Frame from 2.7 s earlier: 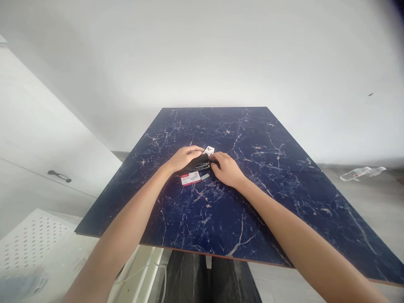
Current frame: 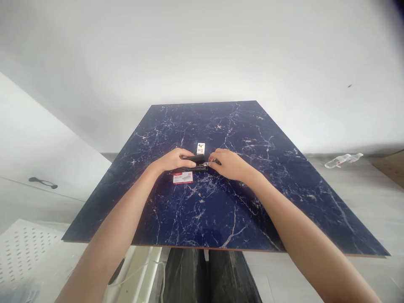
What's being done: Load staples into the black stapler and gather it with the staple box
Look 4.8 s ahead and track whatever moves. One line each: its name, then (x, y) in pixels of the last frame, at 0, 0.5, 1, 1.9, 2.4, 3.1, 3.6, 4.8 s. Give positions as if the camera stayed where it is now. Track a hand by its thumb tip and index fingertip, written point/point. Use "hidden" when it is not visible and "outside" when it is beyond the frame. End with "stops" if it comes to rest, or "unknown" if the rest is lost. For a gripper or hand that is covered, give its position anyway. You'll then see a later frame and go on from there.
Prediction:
silver strip of staples: (208, 163) (216, 148) (215, 152) (213, 151) (213, 154) (212, 156) (212, 157) (209, 163)
right hand: (210, 162)/(210, 164) (220, 145)/(213, 146) (214, 154)/(210, 151) (211, 153)/(209, 150) (211, 157)/(209, 154) (224, 139)/(217, 140) (214, 159)/(207, 157) (212, 165)/(207, 161)

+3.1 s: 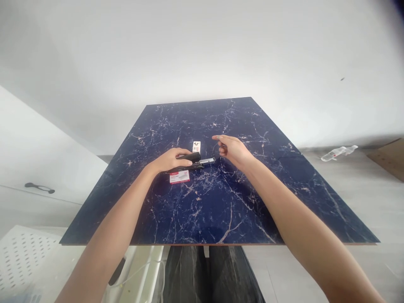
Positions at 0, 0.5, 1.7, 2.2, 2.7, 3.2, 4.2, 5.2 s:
black stapler: (191, 160) (191, 159) (191, 160) (191, 161) (190, 159) (189, 159) (199, 162) (199, 162)
red and white staple box: hidden hidden hidden hidden hidden hidden (180, 158) (187, 172)
left hand: (193, 163)/(195, 158) (193, 163)/(195, 158) (193, 163)/(196, 158) (193, 163)/(192, 162) (193, 162)/(191, 162) (192, 161)/(188, 162) (183, 159)/(180, 159) (190, 164)/(189, 164)
right hand: (219, 137)/(212, 139) (209, 157)/(203, 155) (208, 164)/(203, 160) (206, 171)/(210, 168) (197, 176)/(204, 177) (196, 175)/(201, 176) (197, 155)/(206, 159) (197, 155)/(206, 159)

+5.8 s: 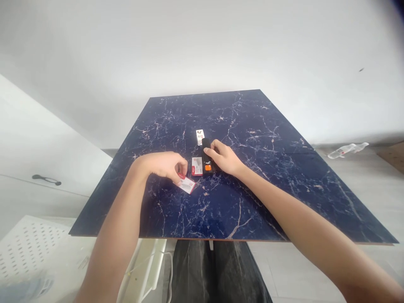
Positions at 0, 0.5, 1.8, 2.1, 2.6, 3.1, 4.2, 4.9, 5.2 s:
red and white staple box: (186, 183) (197, 160) (200, 162) (199, 163) (200, 166) (200, 164) (197, 167) stops
small white box with dark logo: (200, 136) (200, 136) (200, 136) (200, 136) (200, 136) (200, 136) (188, 138) (196, 152) (196, 152)
left hand: (180, 185)/(183, 177) (198, 167)/(195, 161) (199, 175)/(204, 156) (199, 175)/(202, 158) (199, 178)/(204, 158) (203, 178)/(205, 150) (191, 139)/(191, 135) (196, 145)/(196, 148) (193, 150)/(198, 139)
right hand: (205, 149)/(214, 154) (205, 149)/(214, 154) (205, 149)/(215, 156) (204, 150)/(216, 160) stops

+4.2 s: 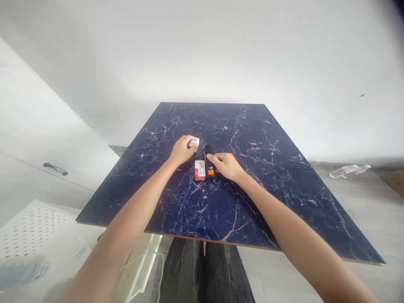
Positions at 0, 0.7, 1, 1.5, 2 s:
small white box with dark logo: (194, 143) (200, 156) (200, 156) (200, 156) hidden
left hand: (196, 144)/(197, 140) (200, 150)/(200, 153) (197, 155)/(203, 145) (198, 182)/(208, 152) unknown
right hand: (207, 154)/(217, 169) (207, 155)/(217, 169) (208, 154)/(217, 169) (209, 155)/(212, 151) (209, 158)/(214, 147)

